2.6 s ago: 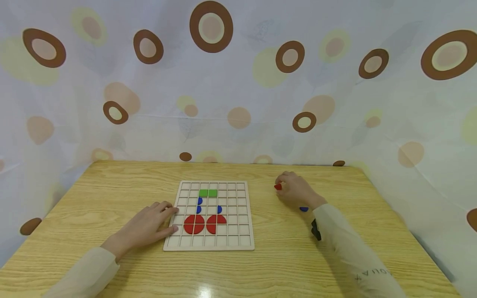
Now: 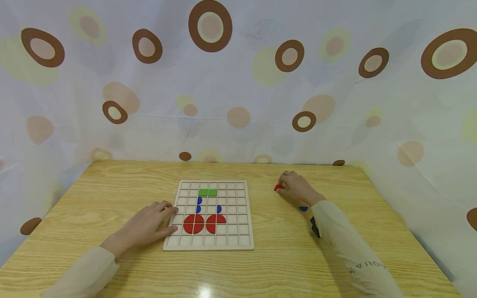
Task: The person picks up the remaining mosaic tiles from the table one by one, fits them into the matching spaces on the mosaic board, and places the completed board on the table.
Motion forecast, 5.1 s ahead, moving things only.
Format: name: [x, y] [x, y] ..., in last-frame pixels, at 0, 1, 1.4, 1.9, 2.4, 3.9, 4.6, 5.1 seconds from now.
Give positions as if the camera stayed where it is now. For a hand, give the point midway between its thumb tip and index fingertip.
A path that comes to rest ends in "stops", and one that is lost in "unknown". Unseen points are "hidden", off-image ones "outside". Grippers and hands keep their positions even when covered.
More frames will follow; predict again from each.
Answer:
red quarter-circle tile: [277, 187] [270, 191] [263, 196] [252, 204] [240, 213] [221, 227] stops
right hand: [282, 188] [274, 191] [268, 196] [257, 203] [245, 212] [226, 225] stops

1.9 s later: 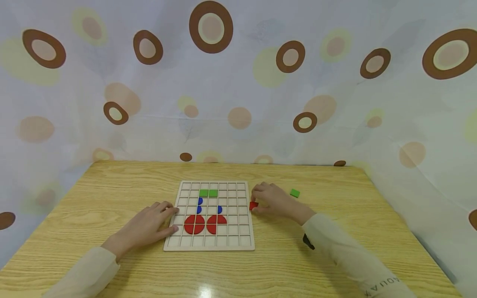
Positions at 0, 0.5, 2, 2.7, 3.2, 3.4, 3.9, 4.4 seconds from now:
red quarter-circle tile: [253, 205] [241, 215] [221, 228] stops
right hand: [258, 205] [246, 213] [226, 226] [227, 226] [226, 226] [228, 226] [227, 225] [230, 220]

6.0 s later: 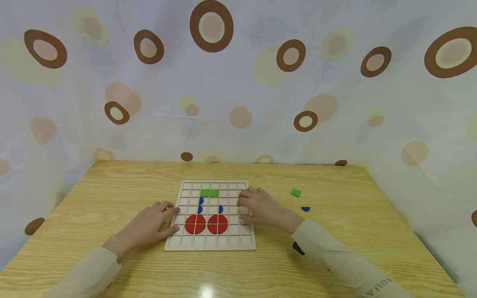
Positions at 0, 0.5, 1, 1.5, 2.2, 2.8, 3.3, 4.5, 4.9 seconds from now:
right hand: [244, 210] [262, 203] [282, 201] [298, 202] [307, 206] [306, 206] stops

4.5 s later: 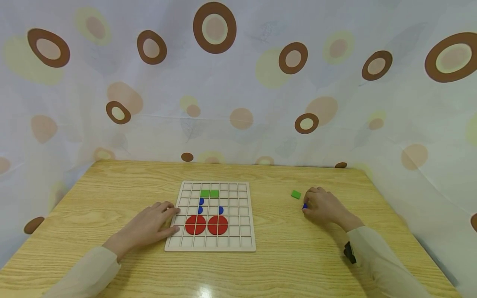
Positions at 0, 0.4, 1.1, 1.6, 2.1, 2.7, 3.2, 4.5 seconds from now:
blue semicircle tile: [306, 206] [303, 205] [289, 204] [273, 205] [257, 205] [239, 203] [230, 201] [222, 200]
right hand: [307, 206] [305, 205] [292, 203] [276, 204] [260, 204] [244, 202] [235, 200] [226, 199]

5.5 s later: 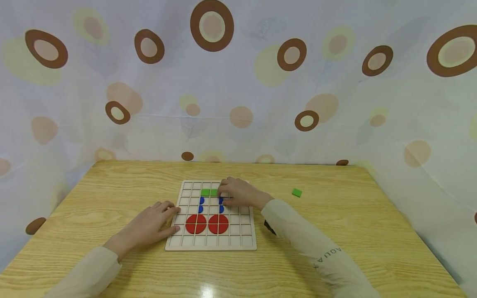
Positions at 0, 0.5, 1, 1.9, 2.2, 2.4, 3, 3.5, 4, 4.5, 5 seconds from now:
right hand: [226, 198] [227, 200] [228, 199] [228, 197] [229, 197] [230, 196] [244, 192] [261, 192] [280, 191] [295, 189] [299, 192]

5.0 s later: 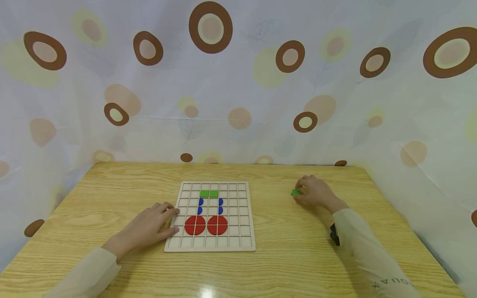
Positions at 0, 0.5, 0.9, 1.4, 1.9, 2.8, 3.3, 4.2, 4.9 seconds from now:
green square tile: [295, 193] [295, 193] [295, 193] [295, 192] [290, 192] [270, 196] [254, 197] [230, 194] [225, 193]
right hand: [298, 193] [299, 194] [299, 194] [299, 193] [294, 192] [274, 195] [259, 196] [237, 193] [231, 192]

